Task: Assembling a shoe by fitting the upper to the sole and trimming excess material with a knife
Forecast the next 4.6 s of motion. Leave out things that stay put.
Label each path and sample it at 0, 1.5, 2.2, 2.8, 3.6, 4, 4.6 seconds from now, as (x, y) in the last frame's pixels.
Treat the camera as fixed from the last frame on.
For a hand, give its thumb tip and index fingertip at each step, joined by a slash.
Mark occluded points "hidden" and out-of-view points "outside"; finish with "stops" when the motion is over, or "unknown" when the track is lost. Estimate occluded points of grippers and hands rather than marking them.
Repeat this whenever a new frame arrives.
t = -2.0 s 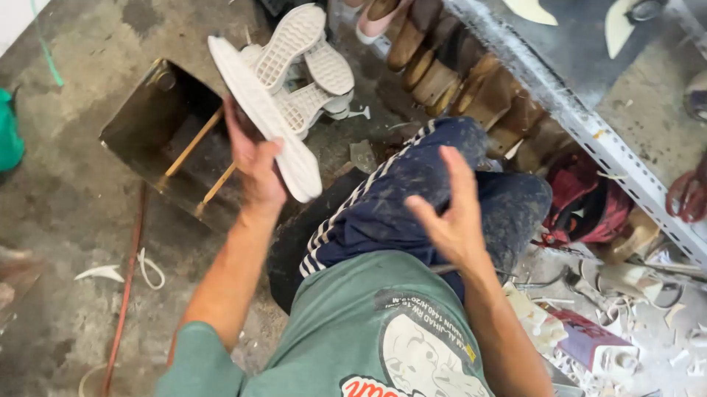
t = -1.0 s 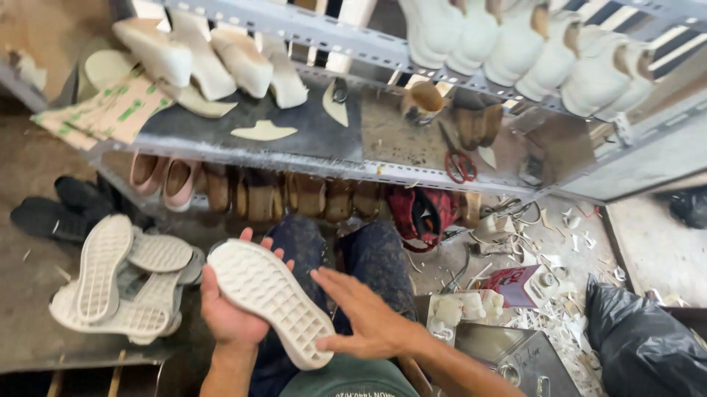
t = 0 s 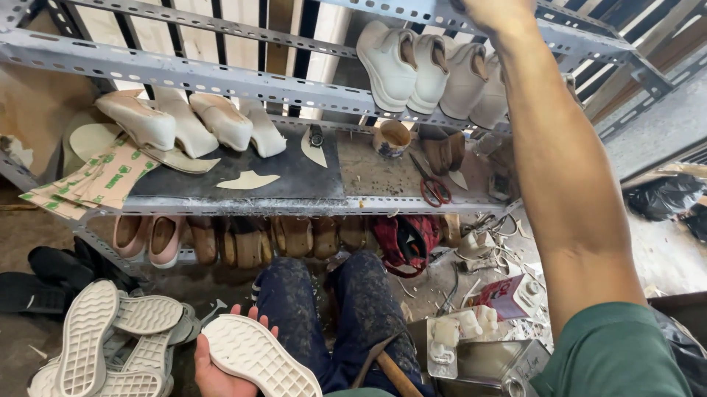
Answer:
white shoe sole with black tread: (263, 362) (269, 293) (246, 294) (247, 298) (246, 290) stops
white strapped shoe upper on a last: hidden (369, 279) (331, 320) (308, 310) (308, 308) (307, 306) (303, 305)
left hand: (200, 335)/(237, 308) (212, 267)/(247, 238) (284, 310)/(249, 247) (286, 309)/(253, 249) (286, 304)/(253, 245) (280, 301)/(251, 244) (280, 298)/(250, 244)
right hand: (464, 3)/(479, 4) (386, 321)/(382, 285) (337, 368)/(354, 302) (337, 371)/(353, 306) (338, 366)/(352, 305) (340, 366)/(353, 304) (333, 359)/(345, 302)

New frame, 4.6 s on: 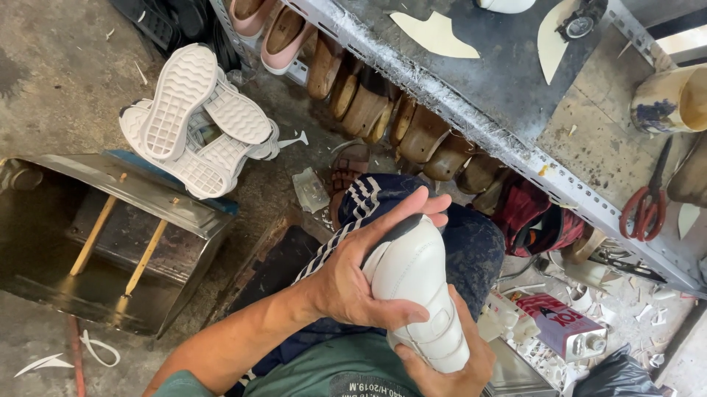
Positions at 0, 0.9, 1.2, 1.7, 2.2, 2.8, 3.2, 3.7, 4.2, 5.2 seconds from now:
white shoe sole with black tread: (379, 251) (452, 372) outside outside outside outside outside outside (477, 378) (453, 343)
white strapped shoe upper on a last: (421, 291) (481, 325) (498, 352) (497, 346) (493, 340) (484, 342) (496, 355) (489, 358) (484, 330) (440, 285)
left hand: (421, 316)/(422, 191) (476, 390)/(494, 320) (470, 393)/(477, 324) (468, 386)/(489, 354) (448, 365)/(482, 356) (449, 385)/(466, 352) outside/(483, 334) outside/(475, 317) outside/(413, 337) (403, 343)/(391, 291)
right hand: (403, 342)/(454, 293) (476, 244)/(450, 263) (523, 280)/(503, 251) outside outside outside outside/(550, 369) outside/(541, 372) (618, 386)/(563, 314) (465, 361)/(508, 330)

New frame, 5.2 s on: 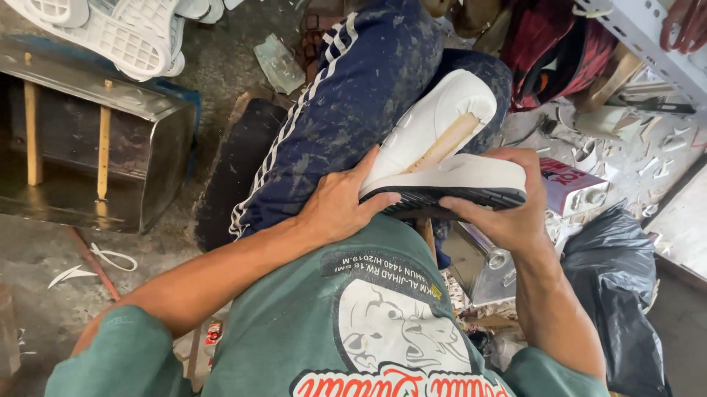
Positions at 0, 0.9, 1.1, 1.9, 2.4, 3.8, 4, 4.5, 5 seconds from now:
white shoe sole with black tread: (444, 187) (441, 148) (440, 147) (461, 150) (462, 149) (466, 80) (475, 99) (499, 182) (508, 148)
white strapped shoe upper on a last: (429, 127) (429, 113) (428, 113) (463, 105) (462, 105) (464, 52) (471, 67) (453, 148) (468, 131)
left hand: (390, 195)/(374, 147) (394, 192)/(374, 153) (395, 195)/(372, 157) (473, 154)/(460, 123) (472, 157)/(454, 120) (466, 105)/(447, 51) (475, 121)/(471, 31) (474, 236)/(481, 112) (447, 173)/(487, 102)
right hand: (457, 203)/(507, 162) (443, 162)/(477, 82) (440, 163)/(476, 75) (466, 185)/(501, 139) (471, 181)/(496, 138) (482, 94)/(471, 25) (480, 125)/(489, 31) (636, 114)/(589, 26) (646, 77)/(574, 0)

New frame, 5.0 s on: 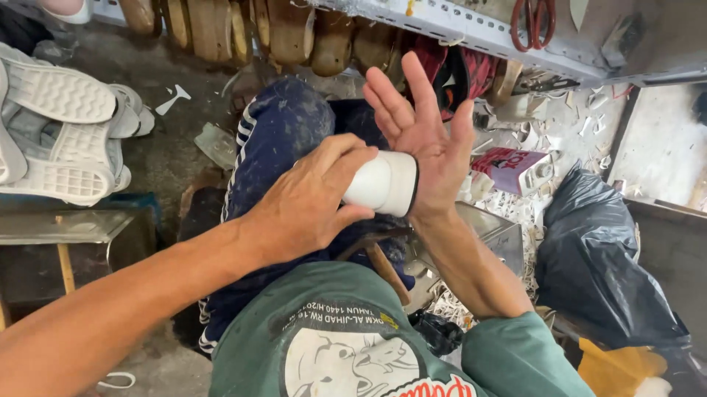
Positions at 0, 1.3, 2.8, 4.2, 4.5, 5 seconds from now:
white shoe sole with black tread: (402, 184) (321, 235) (300, 248) (338, 205) (336, 205) (326, 209)
white strapped shoe upper on a last: (365, 180) (305, 202) (291, 200) (328, 171) (323, 172) (315, 173)
left hand: (367, 216)/(372, 152) (296, 292)/(272, 220) (287, 276)/(269, 207) (286, 231)/(279, 190) (313, 235)/(289, 177) (331, 219)/(291, 172)
right hand: (470, 108)/(406, 60) (344, 260)/(346, 166) (298, 263)/(290, 236) (379, 215)/(401, 146) (368, 205)/(391, 167) (330, 214)/(355, 192)

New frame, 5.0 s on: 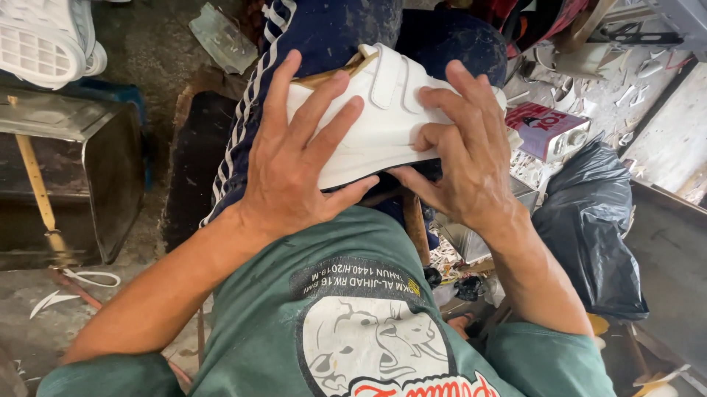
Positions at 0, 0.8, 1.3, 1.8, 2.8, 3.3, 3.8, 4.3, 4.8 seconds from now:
white shoe sole with black tread: (387, 161) (389, 159) (421, 151) (433, 150) (438, 183) (460, 181) (455, 203) (436, 181) (446, 200)
white strapped shoe upper on a last: (381, 110) (379, 110) (407, 106) (425, 106) (427, 129) (452, 132) (455, 135) (427, 132) (442, 139)
left hand: (383, 171)/(357, 105) (366, 185)/(345, 103) (447, 167)/(472, 61) (443, 149)/(474, 73) (387, 199)/(390, 169) (410, 194)/(415, 168) (396, 191)/(422, 170) (399, 202)/(384, 174) (413, 203)/(408, 186)
right hand: (389, 167)/(426, 144) (415, 164)/(454, 67) (470, 146)/(529, 91) (470, 143)/(508, 105) (403, 220)/(448, 174) (424, 235)/(467, 193) (430, 228)/(466, 195) (408, 213)/(452, 176) (411, 221)/(454, 196)

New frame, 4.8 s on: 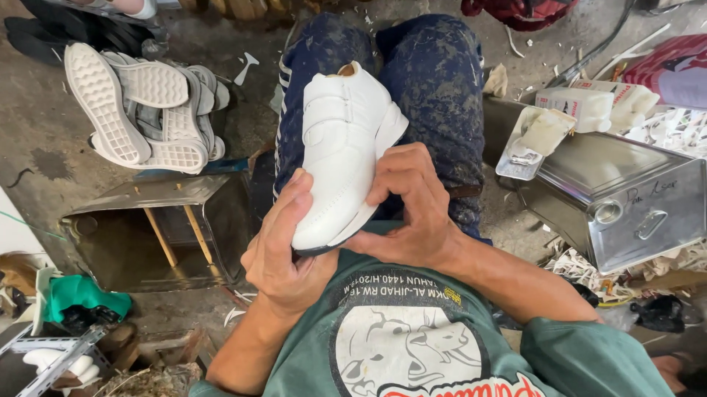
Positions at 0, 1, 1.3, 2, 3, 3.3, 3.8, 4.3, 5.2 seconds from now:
white shoe sole with black tread: (365, 204) (368, 218) (368, 218) (369, 215) (349, 216) (342, 221) (345, 235) (345, 227) (330, 210)
white strapped shoe upper on a last: (340, 152) (343, 159) (340, 160) (344, 156) (331, 154) (330, 157) (331, 175) (332, 166) (313, 162)
left hand: (330, 212)/(301, 200) (326, 210)/(313, 197) (321, 209)/(312, 195) (371, 226)/(320, 187) (351, 220)/(300, 182) (337, 225)/(288, 189) (321, 267)/(300, 208) (324, 262)/(305, 206) (271, 247)/(267, 208)
right hand: (336, 228)/(373, 199) (338, 237)/(376, 208) (336, 236)/(379, 209) (347, 236)/(382, 199) (330, 236)/(365, 205) (321, 246)/(359, 198) (335, 203)/(342, 149) (328, 248)/(335, 195) (306, 239)/(314, 163)

